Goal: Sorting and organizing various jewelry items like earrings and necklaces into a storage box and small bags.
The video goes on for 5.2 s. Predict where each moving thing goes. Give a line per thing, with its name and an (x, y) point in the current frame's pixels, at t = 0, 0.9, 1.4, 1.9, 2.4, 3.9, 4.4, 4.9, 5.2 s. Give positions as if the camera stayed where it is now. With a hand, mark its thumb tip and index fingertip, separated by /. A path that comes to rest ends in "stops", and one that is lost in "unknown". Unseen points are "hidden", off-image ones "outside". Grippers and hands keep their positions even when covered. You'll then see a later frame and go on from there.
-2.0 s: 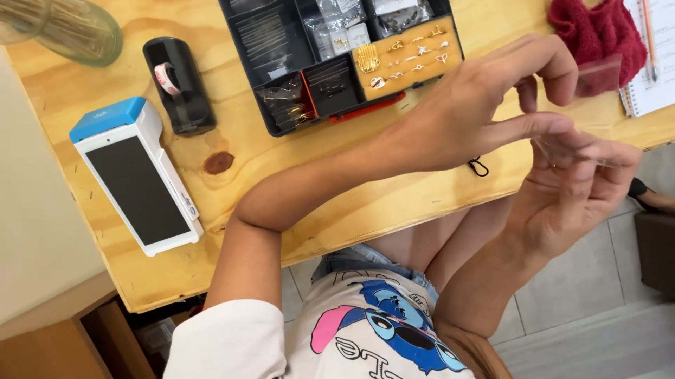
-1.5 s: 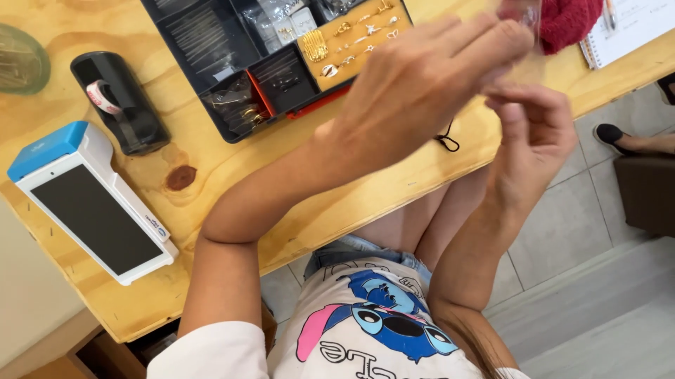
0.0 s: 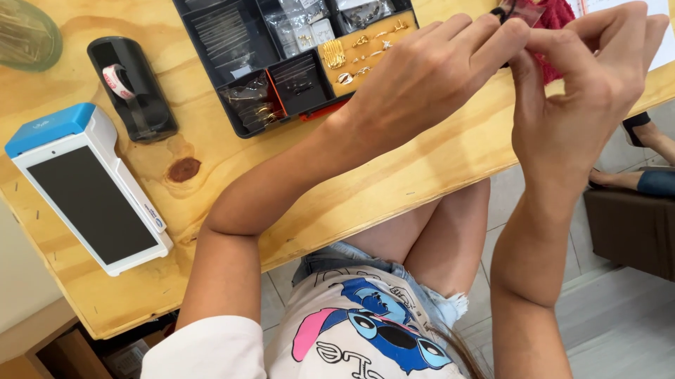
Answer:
black cord necklace: (499, 14) (521, 32) (504, 75) (501, 50) (498, 60) (540, 76) (513, 93) (497, 47) (490, 27)
small clear plastic bag: (521, 15) (522, 15) (512, 71) (508, 51) (513, 69) (566, 36) (551, 58) (540, 70) (510, 31)
left hand: (487, 32)/(500, 45) (532, 45)/(513, 40) (554, 149)/(524, 75) (505, 77)/(500, 65) (557, 92)/(529, 79) (539, 77)/(542, 13) (526, 68)/outside (537, 46)/(554, 40) (551, 78)/(543, 77)
right hand: (516, 24)/(514, 31) (503, 66)/(510, 38) (509, 86)/(516, 45) (498, 66)/(547, 8) (504, 81)/(535, 31) (572, 81)/(550, 70) (554, 89)/(600, 65) (559, 71)/(566, 74) (545, 94)/(548, 97)

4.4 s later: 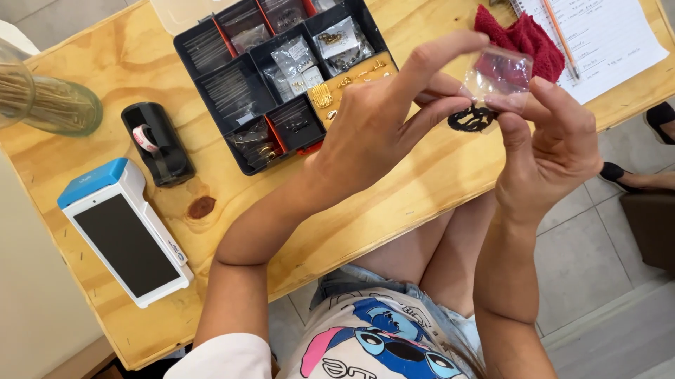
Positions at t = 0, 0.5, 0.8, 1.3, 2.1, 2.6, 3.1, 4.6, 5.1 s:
black cord necklace: (470, 118) (460, 75) (455, 57) (450, 35) (432, 39) (422, 41) stops
small clear plastic bag: (494, 86) (477, 97) (462, 61) (450, 32) (433, 37) (423, 40) stops
white printed jewelry card: (337, 39) (337, 39) (337, 39) (337, 39) (403, 94) (447, 132) (440, 111) (449, 129) (456, 117)
gold chain bracelet: (331, 38) (331, 38) (331, 38) (331, 38) hidden hidden hidden (429, 130) (432, 133)
small clear plastic bag: (336, 37) (336, 37) (336, 37) (336, 37) (403, 93) (447, 130) (438, 109) (442, 129) (448, 116)
left hand: (468, 98)/(477, 42) (459, 85)/(476, 77) (468, 111)/(471, 107) (281, 232)/(275, 264) (263, 233)/(268, 268) (430, 120)/(433, 115) (426, 99)/(427, 101) (444, 122)/(440, 119) (448, 111)/(448, 108)
right hand: (506, 110)/(541, 87) (498, 97)/(506, 99) (486, 119)/(493, 120) (461, 12)/outside (350, 30)/(345, 28) (452, 137)/(462, 126) (464, 123)/(474, 126) (435, 127)/(442, 126) (442, 124)/(457, 119)

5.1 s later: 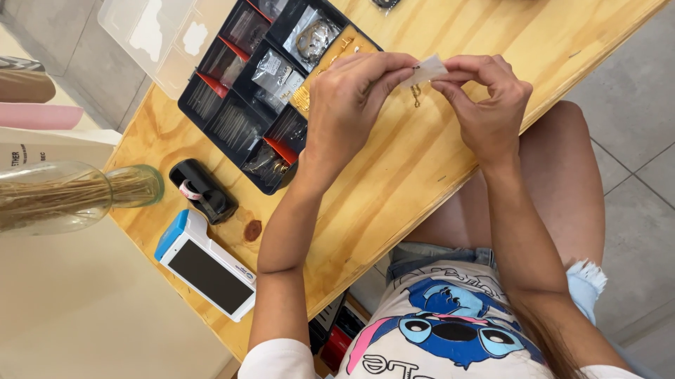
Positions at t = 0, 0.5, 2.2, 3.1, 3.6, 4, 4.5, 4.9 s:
white printed jewelry card: (426, 71) (415, 79) (380, 161) stops
gold chain bracelet: (416, 95) (412, 94) (406, 90) (400, 25) (377, 42) (430, 90) (450, 95) (432, 105)
small clear plastic bag: (427, 69) (416, 78) hidden hidden hidden hidden hidden hidden
red cloth: hidden hidden outside (361, 72) (439, 72) stops
left hand: (410, 70)/(410, 67) (402, 81)/(394, 83) (387, 82)/(429, 86) (332, 34)/(422, 10) (328, 30)/outside (422, 107)/(449, 111) (421, 110)/(417, 104) (416, 110)/(411, 91)
right hand: (434, 76)/(446, 65) (424, 87)/(437, 60) outside (394, 81)/(385, 36) (455, 72)/(472, 20) (459, 85)/(441, 109) (498, 85)/(481, 92) (465, 99)/(458, 98)

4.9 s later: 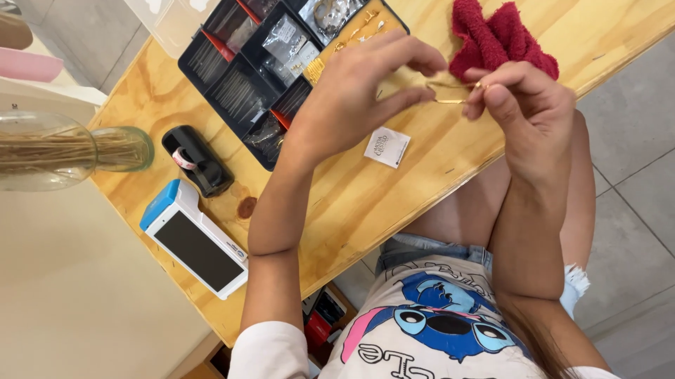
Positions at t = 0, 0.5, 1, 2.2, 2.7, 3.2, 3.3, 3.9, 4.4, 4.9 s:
white printed jewelry card: (387, 146) (400, 155) (443, 85) (499, 89) (470, 111) (445, 81) (447, 86) (439, 89) (434, 91) (434, 85)
gold chain bracelet: (451, 93) (483, 94) (500, 60) hidden hidden (517, 67) (512, 72) (512, 76) (496, 37) (461, 25)
small clear plastic bag: hidden hidden hidden (480, 71) (471, 104) (451, 78) (453, 83) (460, 68) (465, 57) (452, 65)
left hand: (438, 95)/(437, 73) (387, 136)/(406, 117) (441, 85)/(415, 83) (461, 104)/(447, 81) (480, 153)/(475, 108) (487, 111)/(478, 75) (481, 92)/(480, 76) (460, 86)/(465, 84) (440, 77)/(443, 58) (437, 70)/(433, 63)
right hand: (490, 89)/(479, 88) (496, 78)/(488, 93) (499, 80)/(497, 64) (481, 78)/(492, 78) (485, 83)/(466, 87) (473, 90)/(482, 69) (472, 87)/(478, 84) (485, 69)/(493, 83) (519, 28)/(518, 25) outside/(474, 9)

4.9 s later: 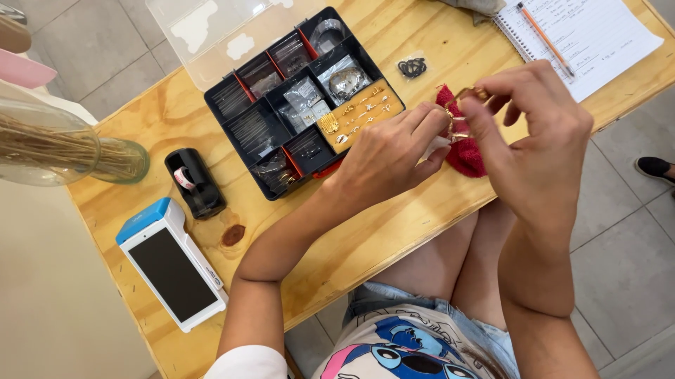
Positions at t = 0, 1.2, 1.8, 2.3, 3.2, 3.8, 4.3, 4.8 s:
white printed jewelry card: (436, 146) (438, 141) (432, 134) (437, 141) (447, 152) (454, 115) (431, 41) (422, 68)
gold chain bracelet: (464, 107) (457, 117) (461, 117) (464, 121) (446, 138) (447, 131) (439, 54) (428, 73)
small clear plastic bag: (449, 134) (453, 129) (456, 119) (465, 125) (464, 140) (454, 116) (431, 42) (422, 68)
left hand: (438, 136)/(436, 130) (437, 136)/(444, 116) (442, 134)/(436, 108) (448, 143)/(435, 126) (460, 167)/(427, 143) (435, 114)/(448, 88) (332, 58)/(332, 54) (342, 63)/(340, 67)
right hand: (466, 92)/(474, 99) (461, 111)/(473, 111) (475, 119)/(486, 123) (480, 91)/(486, 103) (503, 117)/(461, 110) (475, 119)/(497, 88) (449, 27)/(459, 24) (544, 184)/(543, 200)

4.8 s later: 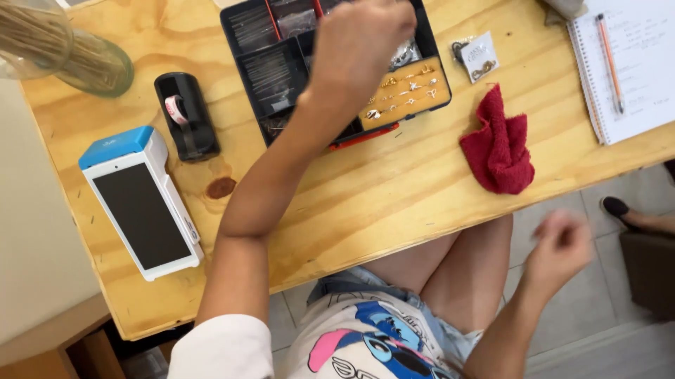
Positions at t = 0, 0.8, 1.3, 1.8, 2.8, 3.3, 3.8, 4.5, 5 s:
gold necklace with black beads: (402, 53) (399, 29) (484, 133) (474, 159) (500, 164) (490, 166) (479, 169) (485, 155) (476, 148)
small clear plastic bag: (404, 53) (403, 27) (495, 133) (479, 153) (504, 156) (497, 162) (487, 165) (509, 163) (521, 137)
left hand: (401, 30)/(397, 36) (382, 53)/(385, 16) (453, 117)/(471, 93) (480, 158)/(477, 106) (475, 147)/(468, 148) (473, 162)/(469, 156) (468, 153)/(458, 151) (459, 156)/(442, 147) (459, 142)/(458, 150)
right hand: (558, 216)/(551, 230) (463, 236)/(471, 227) (483, 241)/(491, 238) (479, 163)/(480, 155) (518, 166)/(512, 164) (500, 161)/(503, 162) (488, 166)/(490, 164) (522, 159)/(522, 157) (502, 168)/(497, 140)

